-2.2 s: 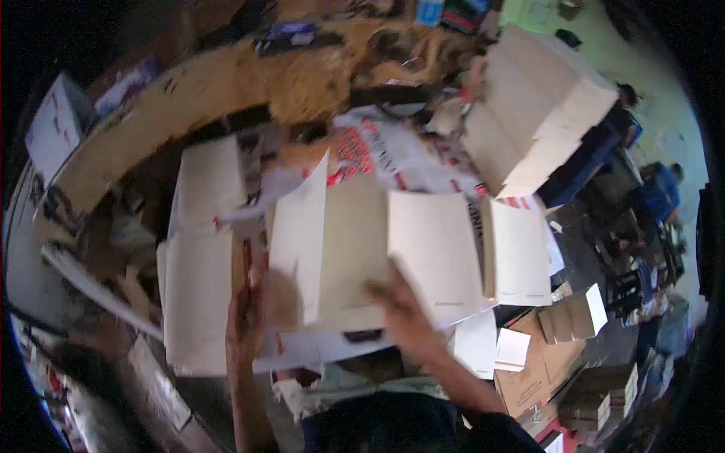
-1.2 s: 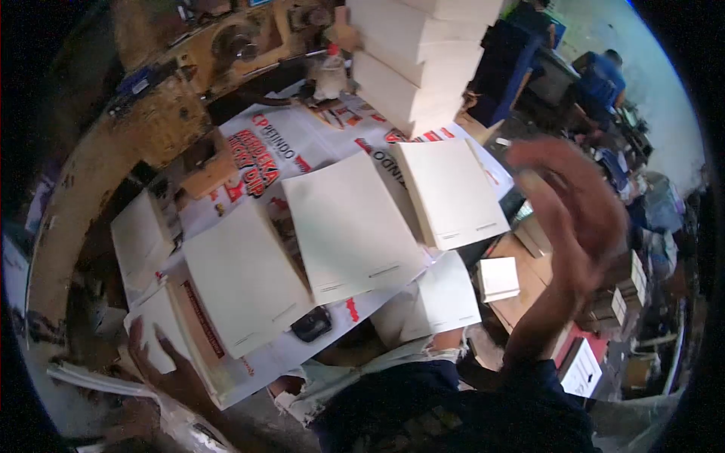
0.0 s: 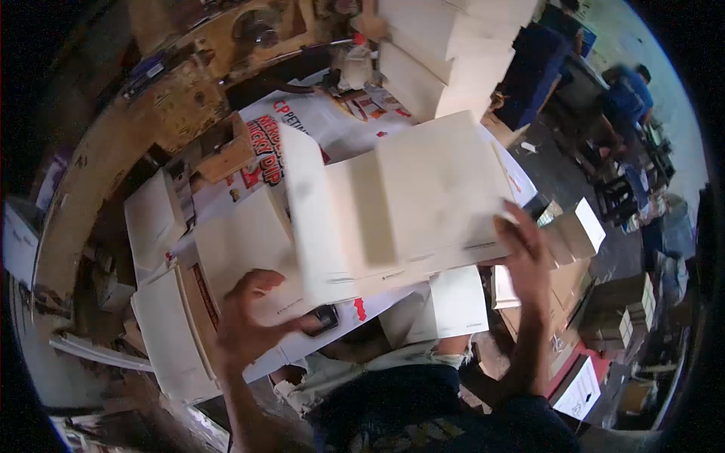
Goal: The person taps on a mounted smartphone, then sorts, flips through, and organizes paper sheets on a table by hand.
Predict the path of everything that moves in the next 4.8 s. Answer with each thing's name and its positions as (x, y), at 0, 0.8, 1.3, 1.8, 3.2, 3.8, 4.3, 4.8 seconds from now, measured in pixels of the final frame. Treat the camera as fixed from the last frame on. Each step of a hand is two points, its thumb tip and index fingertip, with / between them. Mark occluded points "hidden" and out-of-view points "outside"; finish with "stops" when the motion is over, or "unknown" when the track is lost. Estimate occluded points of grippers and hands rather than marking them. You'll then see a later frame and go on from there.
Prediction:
folded paper sheet: (244, 249) (206, 280) (220, 303) (499, 210) (536, 203) hidden hidden hidden
folded paper sheet: hidden (473, 195) (473, 195) hidden (484, 182) (495, 208) hidden hidden
folded paper sheet: hidden hidden (383, 216) (383, 216) (383, 216) (372, 208) (367, 221) (332, 221)
folded paper sheet: hidden hidden hidden (249, 263) (249, 263) (249, 263) (253, 256) (203, 274)
left hand: (300, 311)/(276, 276) (177, 329)/(185, 311) (194, 326)/(163, 302) (463, 212)/(448, 187) (511, 223)/(496, 228) (376, 261)/(370, 254) (279, 313)/(262, 292) (160, 330)/(161, 309)
right hand: (498, 222)/(497, 203) (383, 231)/(390, 203) (281, 330)/(277, 268) (539, 255)/(540, 235) (570, 215)/(574, 203) (521, 221)/(529, 204) (427, 217)/(431, 193) (382, 231)/(383, 205)

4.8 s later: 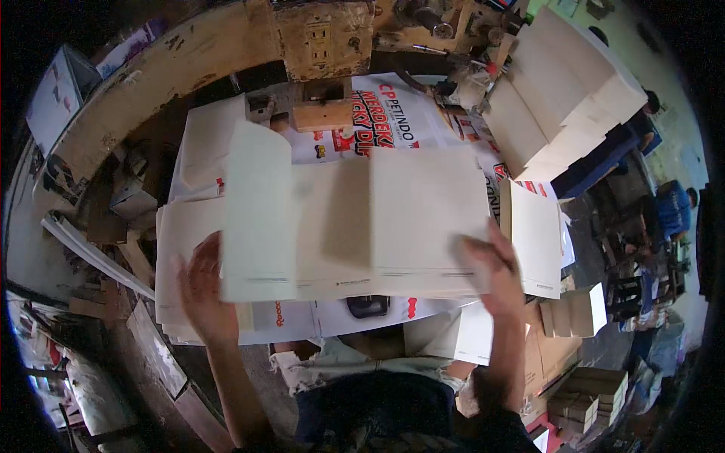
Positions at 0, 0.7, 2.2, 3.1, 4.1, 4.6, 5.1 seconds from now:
folded paper sheet: (266, 215) (192, 260) (193, 267) stops
left hand: (203, 256)/(212, 233) (165, 266)/(152, 256) (326, 324)/(313, 330) (335, 324)/(316, 327) outside/(614, 423) (575, 452)/(589, 429) (404, 332)/(379, 335)
right hand: (471, 244)/(472, 221) (496, 246)/(504, 224) (525, 7)/outside (544, 12)/outside (530, 42)/outside (516, 93)/(523, 38) (533, 28)/outside

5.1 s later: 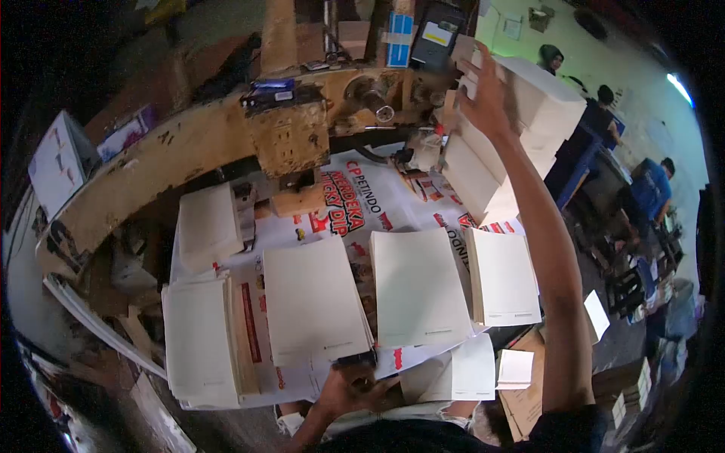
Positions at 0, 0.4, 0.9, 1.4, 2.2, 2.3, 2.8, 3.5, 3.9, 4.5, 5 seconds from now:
folded paper sheet: (505, 277) (505, 277) (505, 277) (505, 277) (515, 284) (519, 284) (470, 279) hidden hidden hidden hidden
folded paper sheet: (420, 287) (420, 287) (420, 287) (420, 287) (418, 272) (418, 275) (408, 282) (439, 283) (348, 284) hidden hidden
folded paper sheet: (316, 300) (316, 300) (316, 300) (316, 300) (316, 300) (316, 300) (316, 300) (300, 296) (269, 283) (395, 288) (608, 317)
left hand: (393, 380)/(371, 386) (394, 380)/(365, 382) (386, 384)/(373, 367) (398, 379)/(377, 380) (453, 316)/(445, 306) (443, 307)/(433, 301) (406, 311)/(401, 307) (296, 329)/(288, 336) (229, 321)/(237, 306) (389, 329)/(357, 277) (540, 313)/(540, 295)
right hand: (465, 83)/(478, 43) (443, 56)/(446, 17) (433, 73)/(424, 43) (516, 435)/(523, 392) (546, 299)/(550, 293) (550, 297)/(552, 291) (506, 294)/(510, 274) (469, 301)/(478, 277) (380, 308)/(394, 272) (478, 316)/(457, 298) (612, 341)/(614, 333)

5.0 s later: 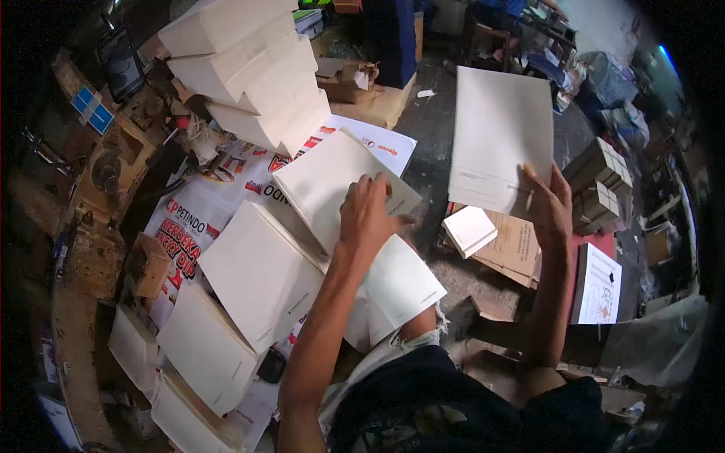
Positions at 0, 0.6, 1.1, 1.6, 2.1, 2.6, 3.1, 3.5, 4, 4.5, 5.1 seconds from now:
folded paper sheet: (502, 142) (467, 131) (394, 163) hidden hidden hidden hidden hidden hidden hidden hidden
folded paper sheet: (338, 187) (341, 182) (321, 190) (365, 196) (288, 232) hidden hidden hidden hidden hidden hidden
folded paper sheet: (261, 272) (261, 272) (261, 272) (241, 271) (246, 276) (266, 268) (228, 282) hidden hidden hidden hidden
folded paper sheet: (206, 349) (206, 349) (206, 349) (206, 349) (206, 349) (201, 351) (180, 366) (186, 376) (189, 425) stops
folded paper sheet: hidden hidden hidden hidden (338, 184) (338, 184) (338, 184) (338, 184) (349, 189) (364, 180) (296, 229)
left hand: (400, 199)/(383, 181) (383, 214)/(367, 210) (344, 227)/(344, 234) (258, 305)/(255, 297) (240, 383)/(214, 361) (206, 390)/(204, 390) (177, 418)/(174, 411) (170, 419)/(161, 416) (176, 429)/(158, 440) (300, 303)/(285, 288) (242, 376)/(211, 357)
right hand: (527, 168)/(525, 155) (503, 147)/(498, 133) (420, 172)/(418, 153) (385, 202)/(388, 175) (293, 255)/(298, 226) (277, 274)/(285, 243) (252, 307)/(252, 270) (208, 397)/(185, 356) (390, 195)/(404, 168) (411, 184)/(412, 178) (314, 255)/(314, 231)

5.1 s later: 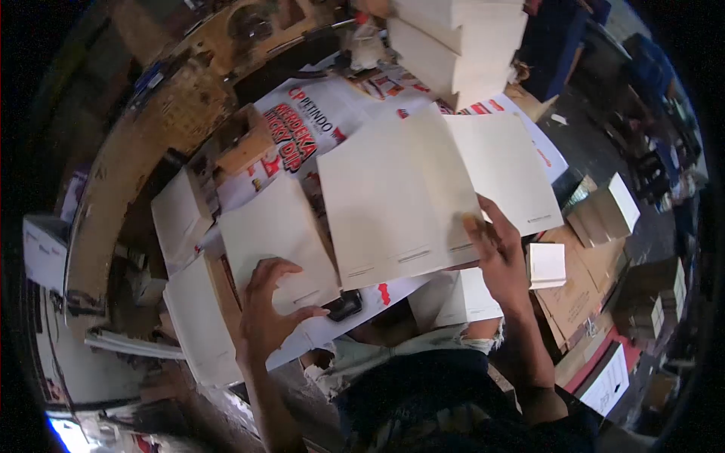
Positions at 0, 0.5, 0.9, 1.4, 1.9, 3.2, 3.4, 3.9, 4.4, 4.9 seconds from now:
folded paper sheet: (385, 198) (393, 192) (286, 249) hidden hidden hidden hidden hidden hidden hidden
folded paper sheet: (275, 243) (243, 260) (236, 255) (290, 243) (639, 211) hidden hidden hidden hidden hidden
folded paper sheet: hidden hidden (391, 196) (391, 196) (391, 196) (380, 190) (366, 204) (388, 212) (416, 180) hidden
left hand: (321, 305)/(294, 269) (230, 295)/(239, 308) (238, 302)/(234, 289) (283, 293)/(222, 256) (554, 218)/(546, 198) (404, 250)/(393, 245) (361, 243)/(359, 251) (319, 305)/(296, 279) (254, 298)/(253, 309) (227, 298)/(213, 283)
right hand: (473, 219)/(475, 196) (435, 227)/(444, 193) (303, 290)/(311, 248) (417, 258)/(402, 221) (650, 255)/(653, 240) (552, 201)/(553, 190) (548, 197)/(553, 179) (446, 216)/(462, 195) (445, 216)/(454, 184) (292, 284)/(291, 245)

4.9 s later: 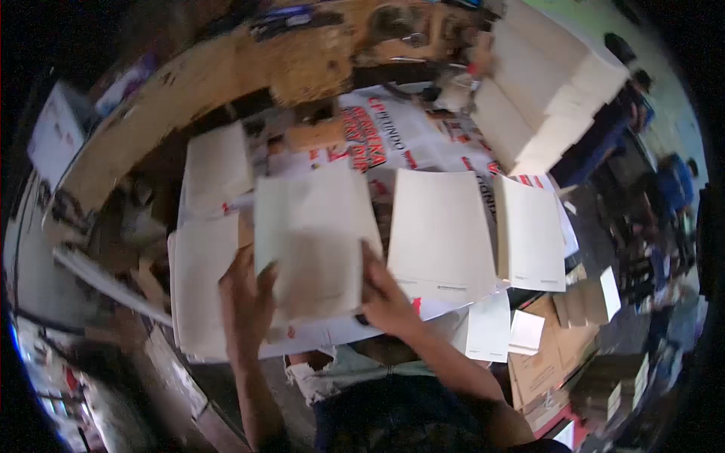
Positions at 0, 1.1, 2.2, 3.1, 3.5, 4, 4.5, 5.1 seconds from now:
folded paper sheet: (312, 240) (209, 284) stops
folded paper sheet: (532, 234) (552, 248) (516, 244) hidden hidden hidden hidden hidden
folded paper sheet: (439, 234) (457, 224) (435, 236) (557, 266) (526, 239) hidden hidden hidden
folded paper sheet: hidden hidden hidden (452, 227) (453, 222) (455, 245) (352, 235) hidden
folded paper sheet: hidden (358, 241) (342, 233) (360, 238) (360, 238) (328, 238) (288, 234) (440, 233)
left hand: (269, 267)/(257, 246) (479, 283)/(474, 268) (352, 286)/(348, 271) (477, 277)/(466, 271) (457, 270)/(449, 272) (349, 293)/(337, 285) (263, 275)/(254, 247) (419, 266)/(392, 205)
right hand: (351, 275)/(358, 238) (575, 275)/(575, 269) (546, 272)/(550, 253) (575, 285)/(578, 278) (553, 270)/(561, 255) (501, 264)/(507, 252) (381, 271)/(388, 248) (490, 268)/(475, 240)

